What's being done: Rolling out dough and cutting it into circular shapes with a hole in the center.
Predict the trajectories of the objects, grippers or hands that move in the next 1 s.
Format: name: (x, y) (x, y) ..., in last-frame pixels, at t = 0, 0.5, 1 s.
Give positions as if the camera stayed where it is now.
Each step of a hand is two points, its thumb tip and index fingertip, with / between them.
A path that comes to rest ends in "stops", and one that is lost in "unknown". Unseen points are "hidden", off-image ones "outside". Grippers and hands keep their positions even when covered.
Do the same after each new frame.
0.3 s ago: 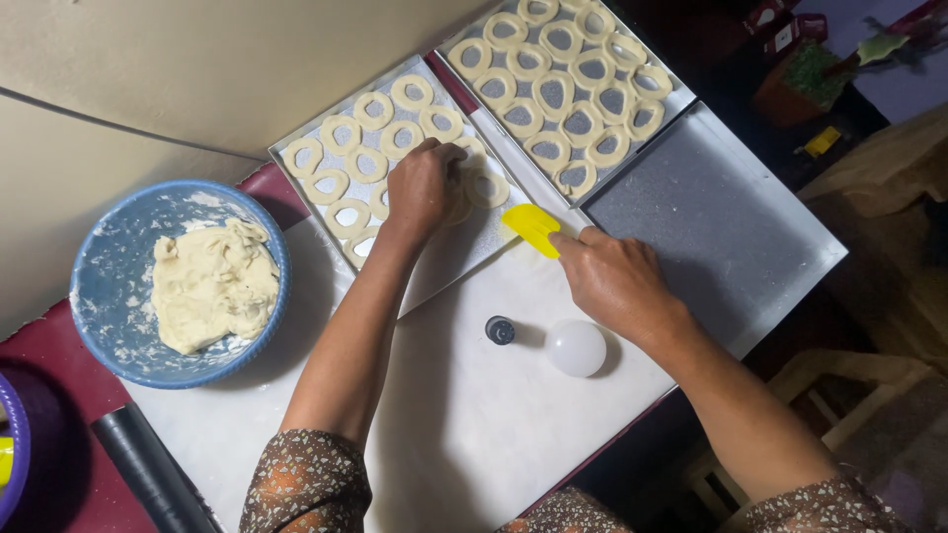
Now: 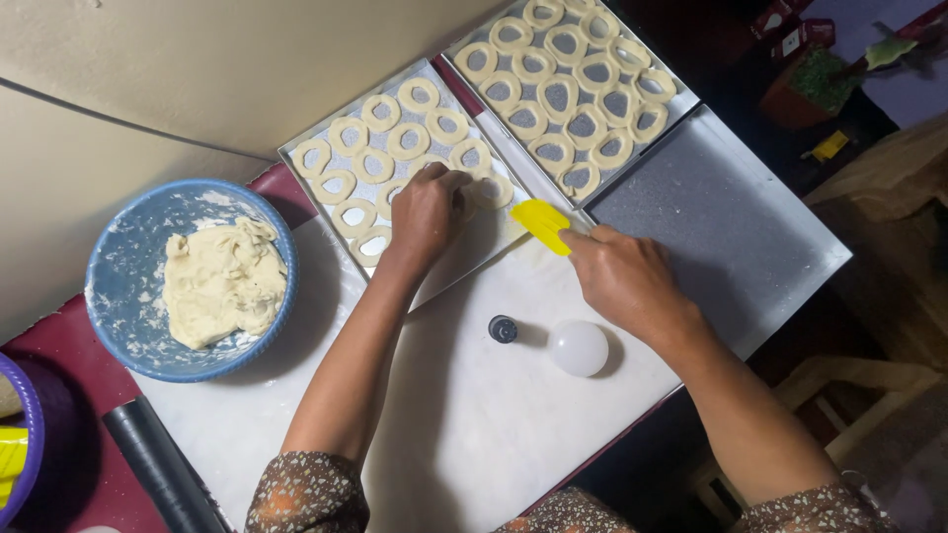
yellow spatula: (547, 227) (495, 365) (402, 389)
dough ring: (461, 204) (355, 262) (355, 262)
left hand: (456, 198)/(467, 181) (315, 474)/(325, 440) (312, 514)/(279, 489)
right hand: (580, 256)/(573, 234) (542, 399)/(525, 365) (443, 411)/(425, 385)

